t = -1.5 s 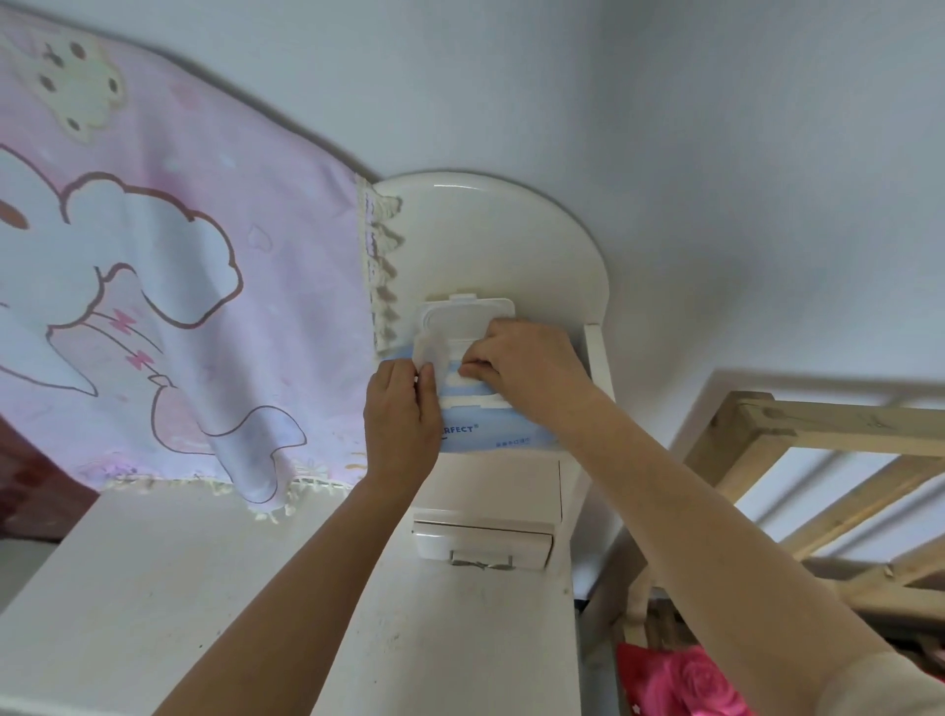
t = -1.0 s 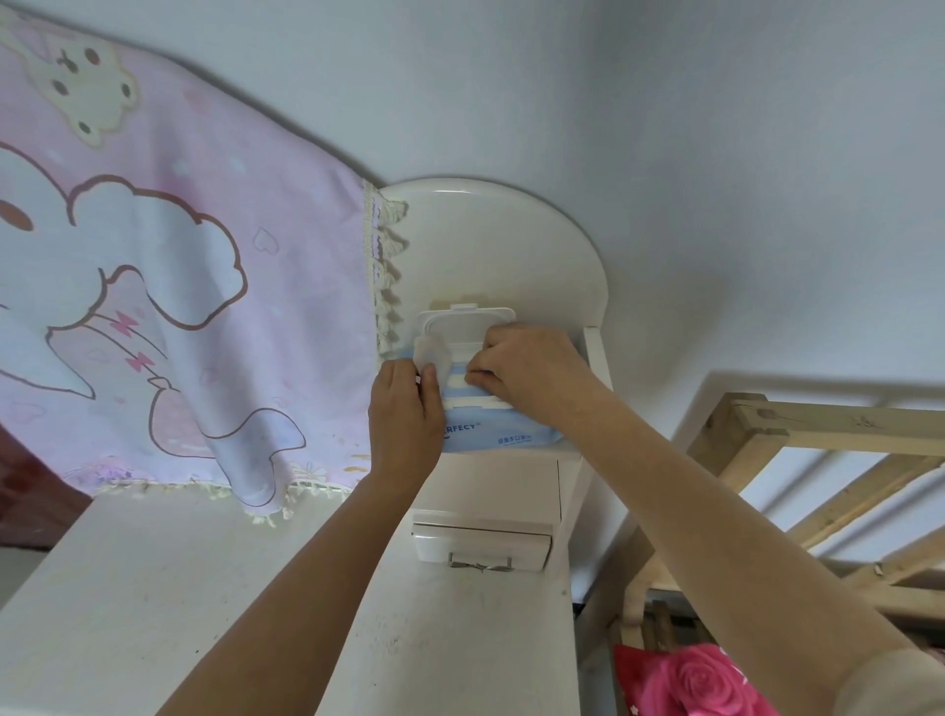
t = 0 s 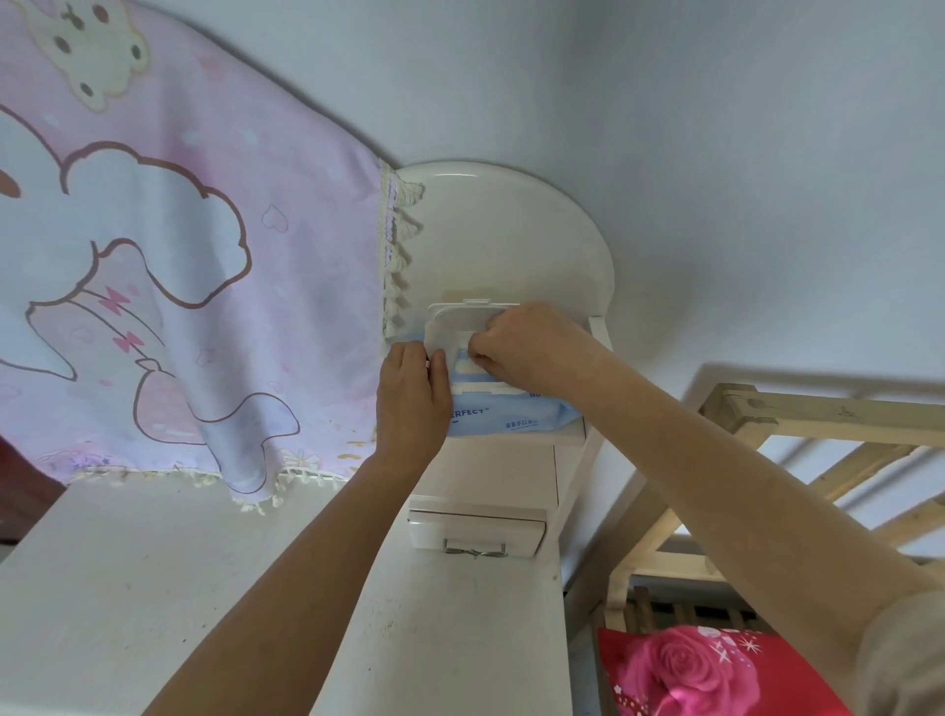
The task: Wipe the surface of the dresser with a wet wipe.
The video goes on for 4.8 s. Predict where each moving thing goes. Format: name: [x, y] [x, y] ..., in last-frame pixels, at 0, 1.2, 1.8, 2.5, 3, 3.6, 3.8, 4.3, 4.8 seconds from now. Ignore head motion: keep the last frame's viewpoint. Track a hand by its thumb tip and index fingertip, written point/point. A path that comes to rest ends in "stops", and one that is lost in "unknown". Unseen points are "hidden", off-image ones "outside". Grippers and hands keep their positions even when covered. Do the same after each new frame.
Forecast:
white wet wipe: hidden hidden [478, 354] [509, 340] [503, 398] [532, 314] [483, 439] [474, 621] [485, 651]
left hand: [430, 355]/[430, 372] [432, 352]/[430, 366] [439, 341]/[428, 361] [441, 341]/[432, 359] [438, 344]/[427, 365] [438, 345]/[425, 367] [428, 380]/[418, 364] [433, 619]/[413, 594] [448, 654]/[453, 612]
right hand: [486, 340]/[494, 352] [487, 372]/[488, 371] [495, 335]/[497, 350] [518, 304]/[514, 287] [509, 338]/[497, 319] [586, 258]/[570, 265] [500, 453]/[494, 450] [480, 615]/[494, 582] [511, 634]/[518, 612]

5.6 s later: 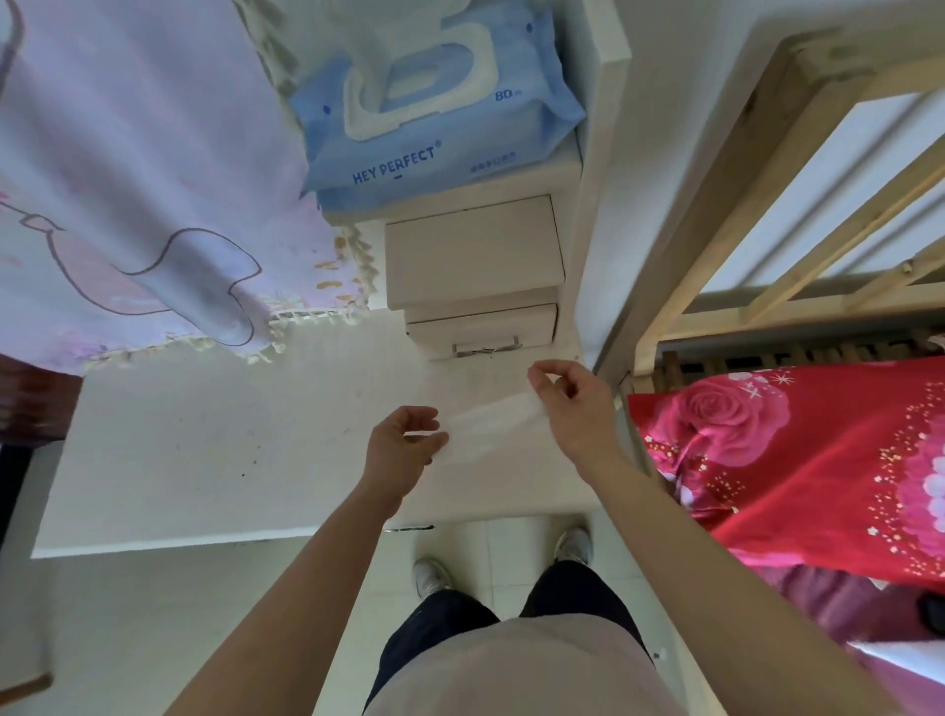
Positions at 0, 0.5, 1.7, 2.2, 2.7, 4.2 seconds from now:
white wet wipe: [495, 425] [503, 448] [546, 359] [469, 378] [408, 407] [474, 432]
left hand: [443, 434]/[436, 414] [406, 476]/[410, 463] [394, 467]/[402, 464] [387, 473]/[401, 466] [327, 466]/[339, 450] [316, 454]/[326, 447]
right hand: [535, 370]/[535, 370] [481, 492]/[484, 454] [544, 367]/[554, 350] [498, 391]/[477, 359] [417, 463]/[403, 421] [481, 430]/[482, 405]

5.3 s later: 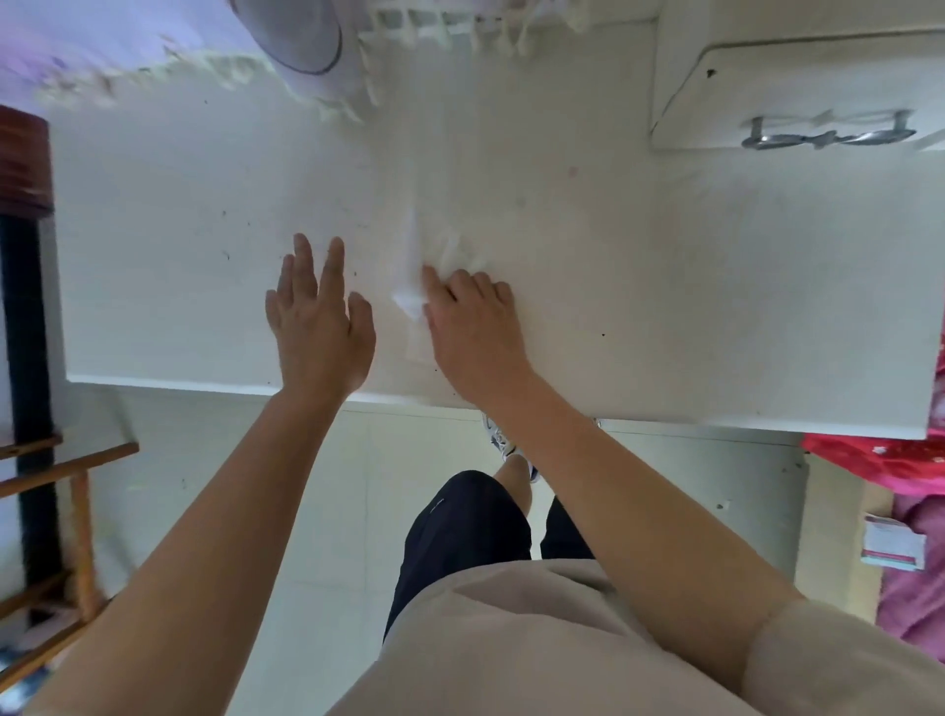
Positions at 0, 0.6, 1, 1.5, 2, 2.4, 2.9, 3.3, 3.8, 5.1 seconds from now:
white wet wipe: [434, 278] [502, 221] [610, 117] [555, 85] [347, 148] [418, 152] [552, 208] [323, 230] [596, 321] [273, 278]
left hand: [349, 296]/[331, 244] [344, 297]/[341, 258] [292, 211]/[307, 176] [278, 204]/[284, 144] [244, 195]/[252, 142] [201, 309]/[207, 257] [215, 325]/[217, 275] [194, 321]/[200, 275] [197, 322]/[197, 276] [137, 314]/[140, 268]
right hand: [438, 305]/[430, 261] [487, 279]/[486, 227] [603, 157]/[621, 100] [550, 138]/[563, 99] [364, 169]/[352, 153] [423, 218]/[414, 174] [548, 242]/[581, 191] [343, 293]/[329, 235] [548, 374]/[587, 315] [289, 313]/[271, 266]

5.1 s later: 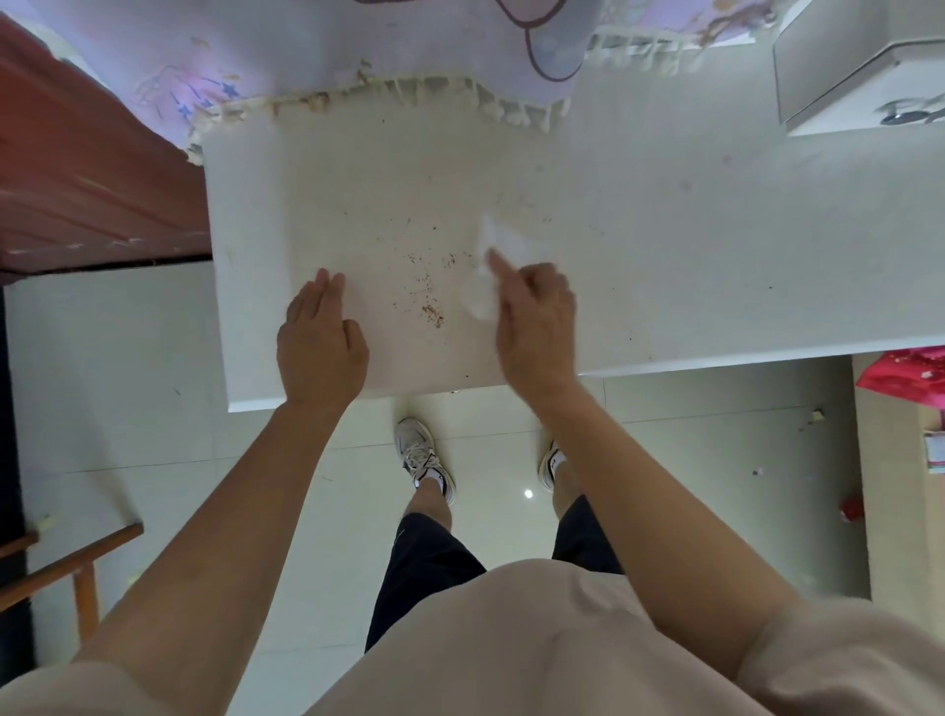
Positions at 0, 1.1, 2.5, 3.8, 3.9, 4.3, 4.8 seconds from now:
white wet wipe: [499, 266] [442, 180] [251, 190] [250, 191] [374, 163] [261, 233] [586, 271]
left hand: [338, 321]/[332, 278] [277, 297]/[258, 257] [212, 309]/[221, 281] [217, 330]/[214, 294] [230, 333]/[225, 300] [253, 346]/[247, 312] [276, 350]/[246, 313]
right hand: [513, 297]/[499, 254] [452, 246]/[437, 195] [318, 212]/[279, 189] [293, 207]/[269, 191] [399, 183]/[388, 159] [293, 256]/[268, 234] [588, 320]/[588, 272]

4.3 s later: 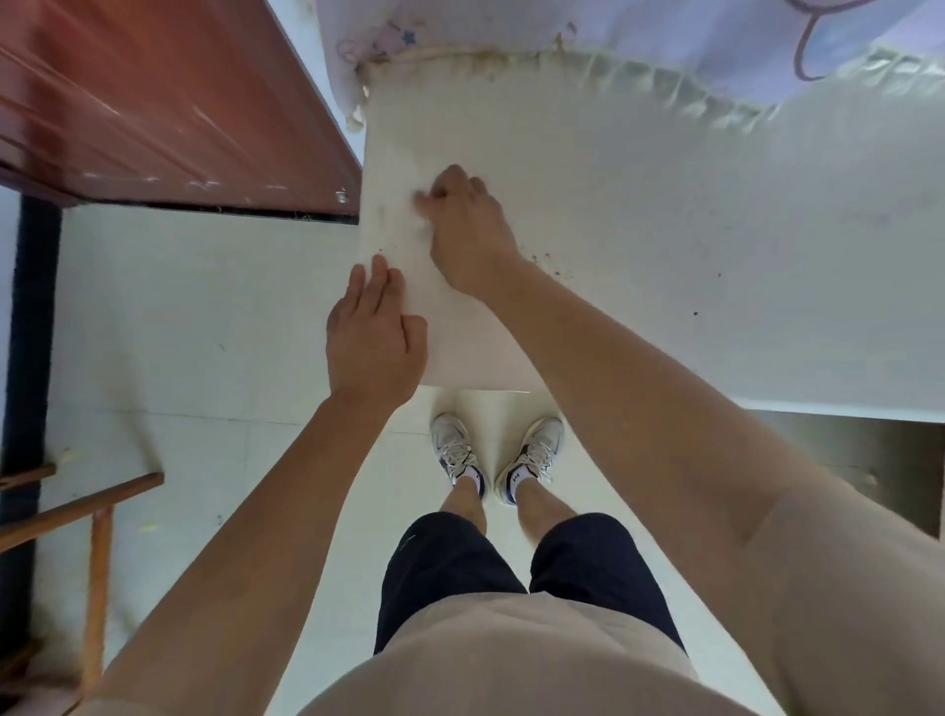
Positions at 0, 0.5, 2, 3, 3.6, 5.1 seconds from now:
white wet wipe: [425, 195] [768, 295] [638, 221] [455, 218] [539, 157] [674, 281]
left hand: [404, 316]/[391, 278] [419, 324]/[389, 278] [354, 362]/[370, 333] [320, 359]/[355, 350] [324, 348]/[353, 352] [327, 300]/[360, 272]
right hand: [454, 225]/[428, 198] [760, 348]/[766, 297] [635, 270]/[644, 219] [469, 267]/[471, 214] [538, 203]/[552, 151] [655, 334]/[669, 292]

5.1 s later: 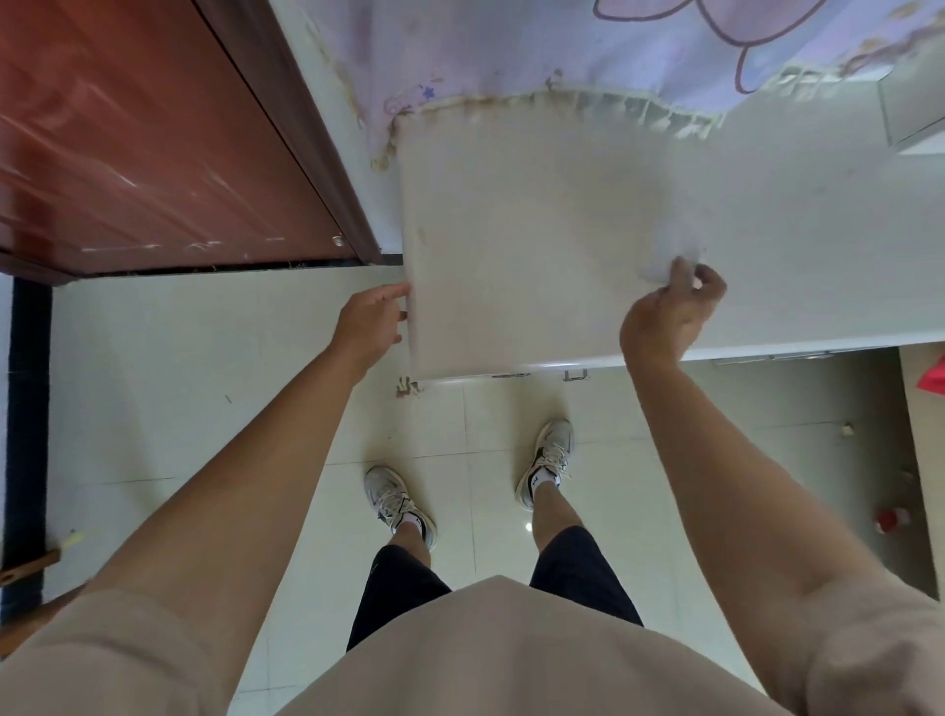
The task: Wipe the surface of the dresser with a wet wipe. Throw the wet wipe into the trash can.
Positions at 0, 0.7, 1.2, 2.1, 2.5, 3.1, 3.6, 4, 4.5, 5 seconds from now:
white wet wipe: [673, 254] [628, 251] [415, 298] [415, 221] [493, 289] [211, 237] outside outside hidden outside
left hand: [388, 311]/[408, 285] [401, 304]/[424, 300] [390, 351]/[416, 351] [397, 373]/[414, 354] [410, 354]/[418, 332] outside unknown
right hand: [667, 298]/[670, 264] [638, 303]/[642, 256] [461, 355]/[421, 317] [444, 274]/[411, 234] [530, 320]/[491, 290] [251, 229]/[210, 203] outside outside unknown

